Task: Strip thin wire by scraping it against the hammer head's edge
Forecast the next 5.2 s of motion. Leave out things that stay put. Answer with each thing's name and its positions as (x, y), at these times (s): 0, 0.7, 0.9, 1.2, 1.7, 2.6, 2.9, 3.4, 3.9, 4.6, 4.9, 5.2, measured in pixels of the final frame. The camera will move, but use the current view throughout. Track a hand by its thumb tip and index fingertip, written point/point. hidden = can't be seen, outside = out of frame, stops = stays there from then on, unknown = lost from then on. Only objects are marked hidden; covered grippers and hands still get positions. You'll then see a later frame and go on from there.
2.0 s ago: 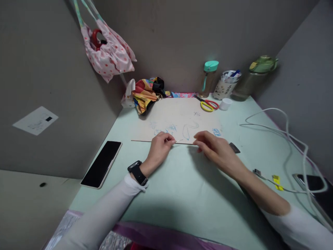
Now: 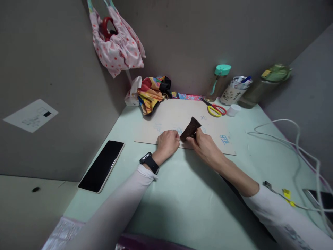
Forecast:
hammer with dark metal head and long black handle: (191, 129) (192, 128) (189, 129) (189, 129) (213, 133) (215, 134) (214, 135) (216, 135) (216, 135) (216, 135) (219, 131) (217, 136)
short thin metal wire: (181, 139) (181, 139) (181, 140) (181, 139) (189, 134) (206, 150) (202, 148) (185, 152) (187, 148) (189, 150) (189, 149) (189, 147)
left hand: (176, 138)/(179, 140) (176, 139)/(178, 140) (176, 139)/(179, 140) (176, 139)/(179, 140) (185, 137)/(185, 138) (205, 149)/(209, 149) (205, 152)/(202, 144) (180, 153)/(186, 156) (183, 150)/(190, 149) (186, 151)/(187, 153) stops
right hand: (190, 137)/(191, 135) (191, 137)/(192, 135) (189, 138)/(190, 136) (189, 137)/(190, 135) (208, 136)/(211, 142) (209, 141)/(213, 145) (209, 141)/(213, 145) (210, 141)/(214, 144) (210, 141)/(213, 144) (210, 141)/(213, 144) (210, 139)/(216, 140) (205, 144)/(209, 146)

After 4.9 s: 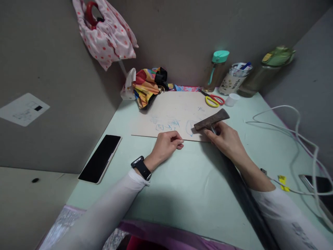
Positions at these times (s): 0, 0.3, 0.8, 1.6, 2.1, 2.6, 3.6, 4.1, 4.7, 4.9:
hammer with dark metal head and long black handle: (212, 120) (209, 123) (201, 125) (198, 127) (196, 126) (193, 127) (191, 127) (195, 126) (202, 133) (202, 134)
left hand: (182, 140)/(182, 143) (182, 141)/(183, 144) (181, 140)/(185, 141) (182, 139)/(185, 143) (182, 139)/(184, 146) (182, 139)/(182, 146) (181, 139)/(183, 145) (181, 139)/(182, 145) (185, 139)/(184, 144) (191, 143)/(189, 149)
right hand: (205, 130)/(211, 130) (199, 134)/(203, 136) (193, 137)/(203, 138) (190, 139)/(201, 141) (190, 138)/(198, 139) (189, 137)/(194, 136) (188, 137)/(193, 136) (190, 137)/(195, 136) (192, 138)/(190, 141) (190, 139)/(189, 140)

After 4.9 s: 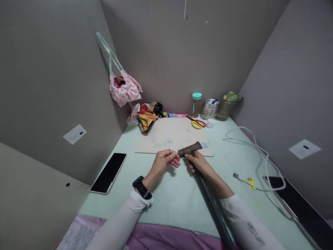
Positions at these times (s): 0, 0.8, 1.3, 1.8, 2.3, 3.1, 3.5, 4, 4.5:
left hand: (179, 152)/(179, 158) (182, 158)/(178, 160) (185, 157)/(179, 163) (188, 158)/(184, 165) (181, 152)/(181, 159) (179, 153)/(180, 160) (179, 153)/(181, 161) (180, 152)/(182, 159) (178, 154)/(182, 157)
right hand: (182, 153)/(181, 154) (185, 158)/(188, 159) (182, 154)/(187, 163) (185, 151)/(188, 161) (182, 146)/(185, 155) (180, 147)/(183, 157) (181, 146)/(183, 157) (182, 146)/(184, 155) (180, 151)/(180, 156)

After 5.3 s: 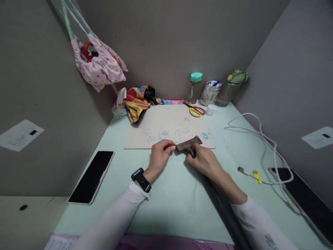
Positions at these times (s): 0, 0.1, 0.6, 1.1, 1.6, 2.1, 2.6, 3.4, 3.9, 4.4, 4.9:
hammer with dark metal head and long black handle: (189, 144) (193, 139) (191, 136) (185, 135) (181, 132) (183, 131) (182, 133) (187, 126) (189, 127) (187, 130) (184, 133)
left hand: (174, 147)/(176, 146) (173, 148)/(173, 148) (173, 151)/(175, 153) stops
right hand: (190, 155)/(192, 153) (192, 149)/(196, 149) (188, 144)/(194, 146) (184, 147)/(189, 147) (182, 144)/(186, 143) (183, 142)/(185, 140) (183, 143)/(184, 140) (185, 139)/(187, 136) (185, 140)/(187, 135) (186, 142)/(186, 137) (183, 145)/(186, 141)

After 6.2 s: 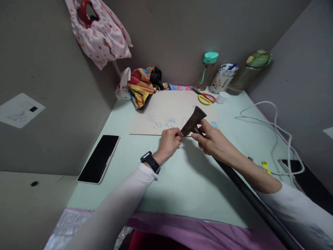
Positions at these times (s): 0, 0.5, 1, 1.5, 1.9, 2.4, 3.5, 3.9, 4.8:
hammer with dark metal head and long black handle: (193, 122) (200, 118) (198, 119) (198, 118) (194, 121) (212, 121) (199, 122) (195, 120) (194, 122)
right hand: (192, 133)/(194, 130) (195, 130)/(196, 125) (195, 130)/(196, 126) (193, 132)/(197, 129) (193, 133)/(195, 129) (206, 129)/(212, 127) (196, 134)/(200, 133) (193, 133)/(196, 131) (193, 133)/(197, 131)

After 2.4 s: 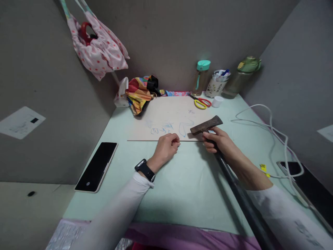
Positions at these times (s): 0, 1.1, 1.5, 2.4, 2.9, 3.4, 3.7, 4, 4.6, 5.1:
hammer with dark metal head and long black handle: (207, 126) (194, 127) (189, 125) (189, 127) (186, 126) (192, 120) (188, 126) (188, 127) (190, 126) (191, 124)
right hand: (201, 134)/(207, 131) (191, 139)/(195, 138) (188, 138)/(191, 136) (188, 139)/(192, 136) (187, 138)/(190, 135) (188, 136)/(190, 131) (187, 138)/(189, 134) (187, 139)/(191, 136) (187, 139)/(187, 133) (190, 137)/(191, 133)

